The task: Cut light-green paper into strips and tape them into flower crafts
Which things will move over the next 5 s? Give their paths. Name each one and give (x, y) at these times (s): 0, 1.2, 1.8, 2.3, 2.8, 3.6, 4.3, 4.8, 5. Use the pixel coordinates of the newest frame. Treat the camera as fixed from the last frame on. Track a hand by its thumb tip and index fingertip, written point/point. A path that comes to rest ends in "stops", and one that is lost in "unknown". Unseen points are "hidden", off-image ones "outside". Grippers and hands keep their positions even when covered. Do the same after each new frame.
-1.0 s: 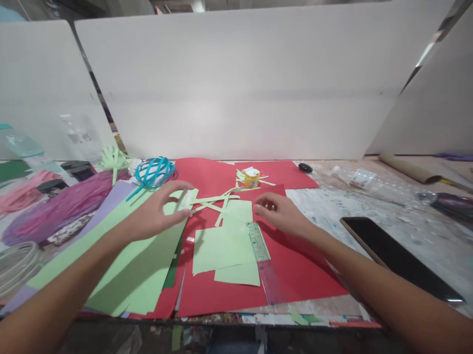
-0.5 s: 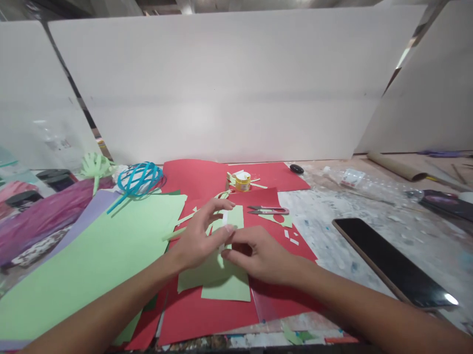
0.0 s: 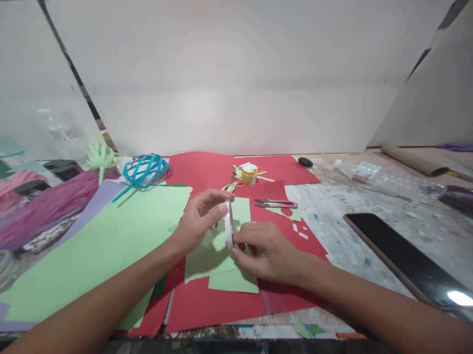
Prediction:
white tape roll: (229, 225) (239, 232) (230, 221) (210, 224) (226, 236) (228, 241) (228, 244) (223, 243) (223, 238)
red-handled thread snips: (276, 204) (276, 204) (276, 204) (276, 204) (267, 208) (252, 216) (251, 217) (277, 200) (282, 198)
left hand: (229, 207)/(231, 202) (222, 221)/(226, 223) (220, 198)/(222, 201) (217, 191)/(216, 198) (226, 203)/(226, 210) (228, 207)/(228, 205) (228, 206)/(231, 212) (223, 203)/(232, 208) (219, 202)/(226, 192)
right hand: (239, 250)/(241, 260) (254, 229)/(256, 238) (242, 242)/(240, 244) (255, 210)/(250, 204) unknown

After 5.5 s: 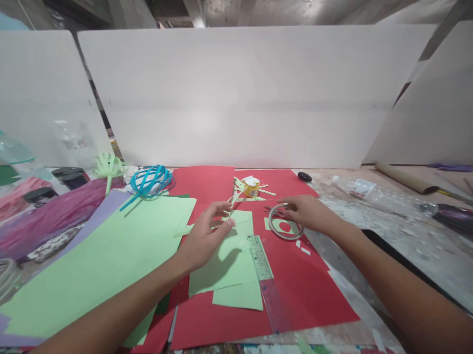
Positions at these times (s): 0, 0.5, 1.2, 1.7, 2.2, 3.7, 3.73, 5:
small piece of white tape: (232, 223) (248, 239) (258, 211) (250, 233) (255, 222) (246, 230) stops
small light-green paper circle: hidden hidden (244, 243) (246, 236) (246, 236) (246, 229) stops
left hand: (232, 217)/(232, 208) (240, 236)/(247, 210) (246, 247)/(248, 241) (247, 238)/(246, 241) (246, 234)/(242, 232) (248, 231)/(246, 235) (248, 232)/(246, 235) (248, 237)/(245, 238)
right hand: (282, 208)/(275, 205) (248, 238)/(253, 247) (260, 209)/(263, 216) (247, 237)/(252, 235) (248, 236)/(259, 226) (250, 231)/(251, 238) (250, 232)/(251, 238) (245, 236)/(247, 237)

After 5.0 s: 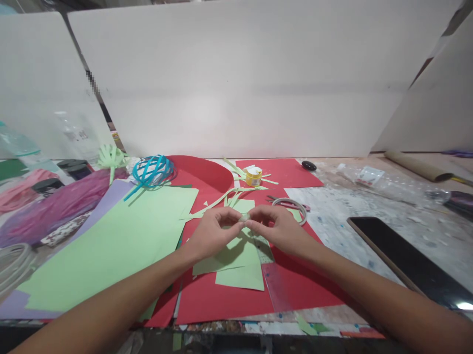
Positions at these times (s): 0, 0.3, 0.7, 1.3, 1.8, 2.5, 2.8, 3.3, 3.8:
left hand: (249, 223)/(246, 225) (249, 221)/(247, 227) (250, 224)/(244, 233) (248, 224)/(245, 230) (241, 219)/(238, 221) (243, 217)/(244, 212) (244, 217)/(244, 211) (243, 218)/(246, 219) (243, 220)/(247, 221)

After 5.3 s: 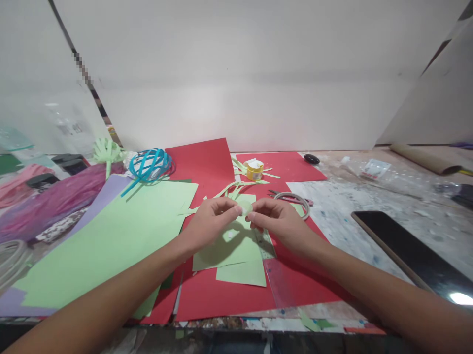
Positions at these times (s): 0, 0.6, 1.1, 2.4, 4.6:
left hand: (244, 208)/(240, 218) (243, 214)/(248, 215) (242, 218)/(247, 220) (240, 219)/(245, 223) (244, 215)/(244, 231)
right hand: (248, 215)/(251, 220) (247, 216)/(249, 221) (250, 222)/(248, 226) (248, 222)/(247, 227) (265, 170)/(268, 177)

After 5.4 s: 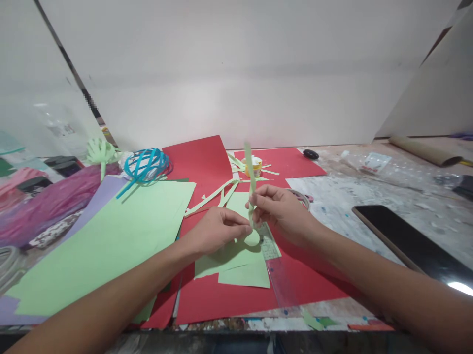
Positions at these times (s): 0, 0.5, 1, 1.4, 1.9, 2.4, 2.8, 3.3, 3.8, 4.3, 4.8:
small light-green paper circle: (252, 237) (249, 234) (235, 205) (235, 197) (231, 199) (240, 206) (243, 214) (246, 220) stops
long light-green paper strip: (251, 179) (202, 259) (220, 247) (227, 252) (272, 189) (288, 244) (309, 239) (312, 243) (290, 247) (285, 251) (283, 250)
left hand: (251, 229)/(250, 237) (250, 224)/(246, 230) (237, 201)/(235, 203) (237, 196)/(236, 196) (230, 193)/(229, 191) (237, 202)/(238, 203) (241, 212)/(242, 208) (243, 217)/(243, 210) (243, 218)/(242, 211) (244, 218)/(243, 212) (245, 214)/(242, 211)
right hand: (248, 197)/(255, 205) (243, 220)/(250, 225) (233, 260)/(232, 258) (218, 318)/(229, 325) (255, 201)/(253, 209) (246, 201)/(245, 210) (245, 207)/(248, 212) (248, 213)/(252, 220) stops

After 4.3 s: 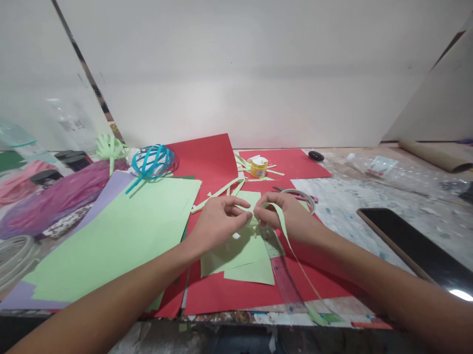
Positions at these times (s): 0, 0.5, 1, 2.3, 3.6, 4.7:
small light-green paper circle: (253, 218) (253, 218) (253, 218) (251, 211) (253, 209) (240, 208)
long light-green paper strip: (292, 249) (290, 247) (281, 252) (284, 243) (277, 233) (251, 221)
left hand: (251, 215)/(250, 209) (253, 212)/(249, 209) (254, 210)/(251, 214) (252, 205)/(257, 212) (249, 197)/(256, 211) (240, 206)/(235, 204)
right hand: (255, 214)/(258, 217) (254, 210)/(258, 215) (251, 213)/(259, 212) (254, 206)/(257, 207) (255, 206)/(260, 213) (260, 192)/(260, 203)

